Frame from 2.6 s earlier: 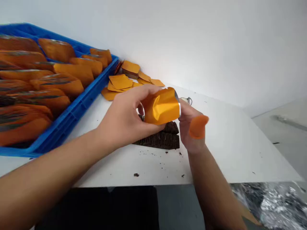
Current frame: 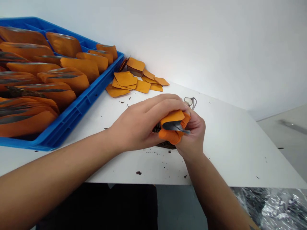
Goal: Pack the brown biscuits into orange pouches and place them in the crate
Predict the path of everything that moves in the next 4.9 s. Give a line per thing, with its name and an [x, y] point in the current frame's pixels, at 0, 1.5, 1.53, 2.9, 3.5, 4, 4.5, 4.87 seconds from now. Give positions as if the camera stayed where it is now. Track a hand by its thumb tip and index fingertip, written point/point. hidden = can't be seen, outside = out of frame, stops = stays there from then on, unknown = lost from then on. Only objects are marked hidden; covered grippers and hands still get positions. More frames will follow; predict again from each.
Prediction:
orange foil-lined pouch: [174, 123] [169, 125] [169, 125] [163, 113] [157, 105] [161, 111] [165, 119] [162, 111]
left hand: [175, 131]/[188, 116] [182, 142]/[175, 114] [181, 141]/[175, 114] [164, 117]/[171, 102] [165, 117]/[160, 101] [166, 113]/[164, 103] [165, 118]/[167, 112] [165, 119]/[163, 109]
right hand: [151, 135]/[178, 132] [203, 169]/[177, 137] [203, 166]/[178, 139] unknown

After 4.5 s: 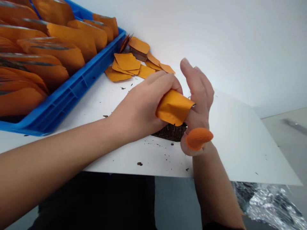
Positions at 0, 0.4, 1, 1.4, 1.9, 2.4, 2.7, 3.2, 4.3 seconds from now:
orange foil-lined pouch: [174, 107] [171, 97] [167, 90] [168, 89] [169, 87] [162, 83] [167, 97] [172, 116] [171, 116]
left hand: [172, 107]/[177, 99] [173, 108]/[172, 96] [174, 107]/[171, 92] [174, 108]/[174, 91] [177, 109]/[174, 90] [164, 104]/[164, 88] [170, 113]/[167, 100] [177, 125]/[175, 111] [178, 123]/[174, 109]
right hand: [185, 141]/[173, 127] [189, 134]/[167, 119] [197, 126]/[168, 111] [191, 125]/[168, 111] [206, 128]/[168, 112] [264, 118]/[210, 92] [194, 115]/[192, 105] [197, 135]/[193, 133] [186, 130]/[185, 121]

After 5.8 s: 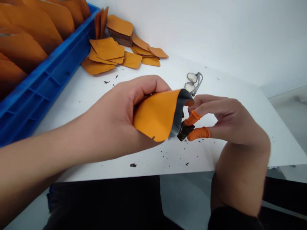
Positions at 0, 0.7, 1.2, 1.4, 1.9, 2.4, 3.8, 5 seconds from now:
orange foil-lined pouch: [161, 115] [164, 123] [159, 114] [159, 95] [165, 120] [166, 119] hidden [144, 82]
left hand: [173, 132]/[172, 111] [169, 143]/[180, 118] [167, 131]/[172, 110] [163, 125]/[165, 104] [163, 126]/[173, 103] [166, 128]/[175, 106] [192, 119]/[184, 89] [179, 112]/[162, 83]
right hand: [189, 143]/[188, 126] [194, 126]/[189, 112] [186, 116]/[176, 113] [186, 113]/[172, 108] [167, 120]/[167, 126] [168, 123]/[163, 131] [160, 148]/[167, 79] unknown

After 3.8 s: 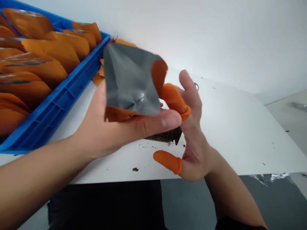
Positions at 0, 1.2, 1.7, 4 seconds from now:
orange foil-lined pouch: [134, 82] [146, 96] [158, 116] [159, 131]
left hand: [181, 125]/[175, 103] [175, 119]/[161, 97] [159, 117]/[160, 103] [205, 171]/[200, 101]
right hand: [160, 150]/[162, 97] [178, 141]/[198, 98] [171, 126]/[164, 131] [196, 129]/[205, 88]

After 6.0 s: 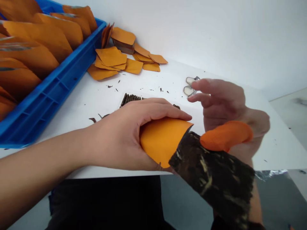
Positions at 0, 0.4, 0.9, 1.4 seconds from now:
orange foil-lined pouch: [164, 140] [163, 146] [160, 133] [160, 126]
flat dark brown biscuit: hidden [221, 172] [189, 141] [187, 127]
left hand: [182, 168]/[195, 125] [180, 187]/[199, 133] [186, 168]/[194, 130] [166, 138]/[180, 112]

